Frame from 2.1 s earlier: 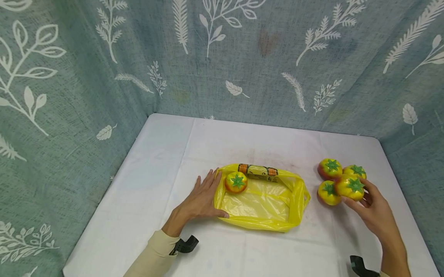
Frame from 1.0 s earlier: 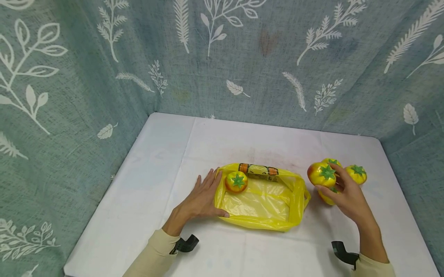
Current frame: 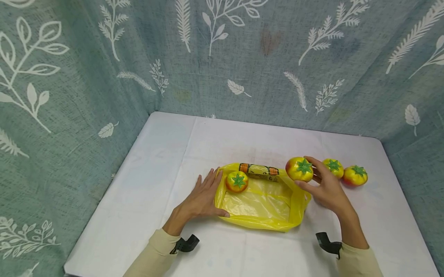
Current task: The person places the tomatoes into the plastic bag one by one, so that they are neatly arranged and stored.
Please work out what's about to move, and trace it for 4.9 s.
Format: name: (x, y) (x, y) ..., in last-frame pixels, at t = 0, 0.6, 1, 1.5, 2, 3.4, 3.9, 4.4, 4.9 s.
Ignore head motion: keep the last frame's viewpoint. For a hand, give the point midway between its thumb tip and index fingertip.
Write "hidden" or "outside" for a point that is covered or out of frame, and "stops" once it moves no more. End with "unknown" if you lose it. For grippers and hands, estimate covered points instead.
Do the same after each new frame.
yellow-red tomato: (299, 169) (291, 165) (282, 163) (272, 163) (265, 167) (259, 182) stops
right hand: (291, 169) (282, 165) (274, 163) (263, 164) (257, 167) (251, 180) (251, 182) (253, 181) (268, 175)

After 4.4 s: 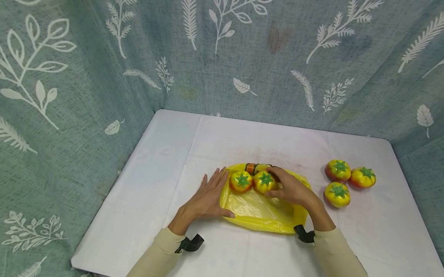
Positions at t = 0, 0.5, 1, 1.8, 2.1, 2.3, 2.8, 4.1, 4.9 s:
right hand: (258, 180) (273, 176) (314, 174) (374, 176) (374, 178) (373, 178) (367, 180) unknown

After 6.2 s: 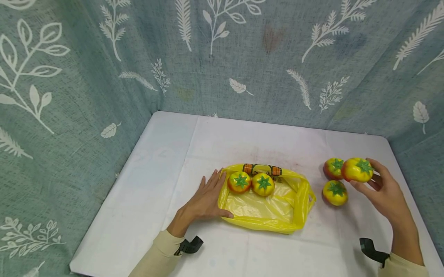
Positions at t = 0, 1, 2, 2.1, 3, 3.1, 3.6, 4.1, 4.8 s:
yellow-red tomato: (357, 170) (325, 172) (295, 177) (294, 177) (288, 183) (287, 184) (285, 186) (284, 189) (285, 190)
right hand: (350, 168) (317, 172) (288, 176) (286, 177) (281, 182) (280, 183) (278, 185) stops

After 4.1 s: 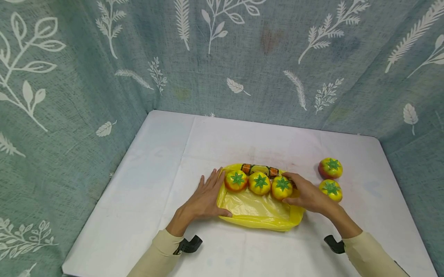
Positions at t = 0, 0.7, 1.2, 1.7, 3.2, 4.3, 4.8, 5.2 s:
right hand: (274, 187) (274, 188) (278, 186) (290, 186) (326, 190) (320, 188) stops

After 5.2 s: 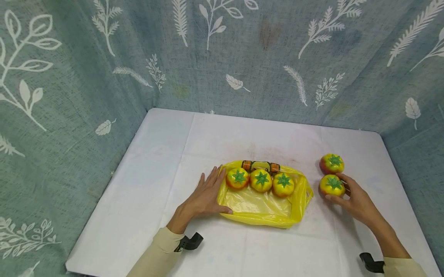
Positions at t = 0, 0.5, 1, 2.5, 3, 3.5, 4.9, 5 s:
yellow-red tomato: (332, 186) (330, 184) (321, 185) (286, 189) (270, 196) (260, 197) (237, 205) (237, 204)
right hand: (322, 184) (319, 183) (311, 184) (276, 190) (258, 195) (249, 197) (228, 205) (228, 204)

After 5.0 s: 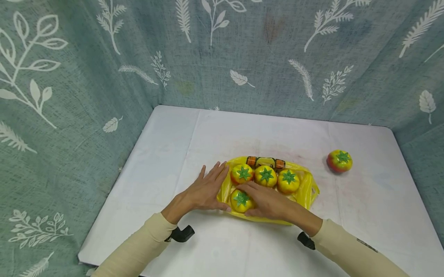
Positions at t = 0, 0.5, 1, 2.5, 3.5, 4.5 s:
yellow-red tomato: (339, 161) (339, 161) (339, 161) (338, 162) (324, 164) (298, 176)
right hand: (232, 201) (237, 198) (288, 162) (326, 158) (311, 163) (286, 175)

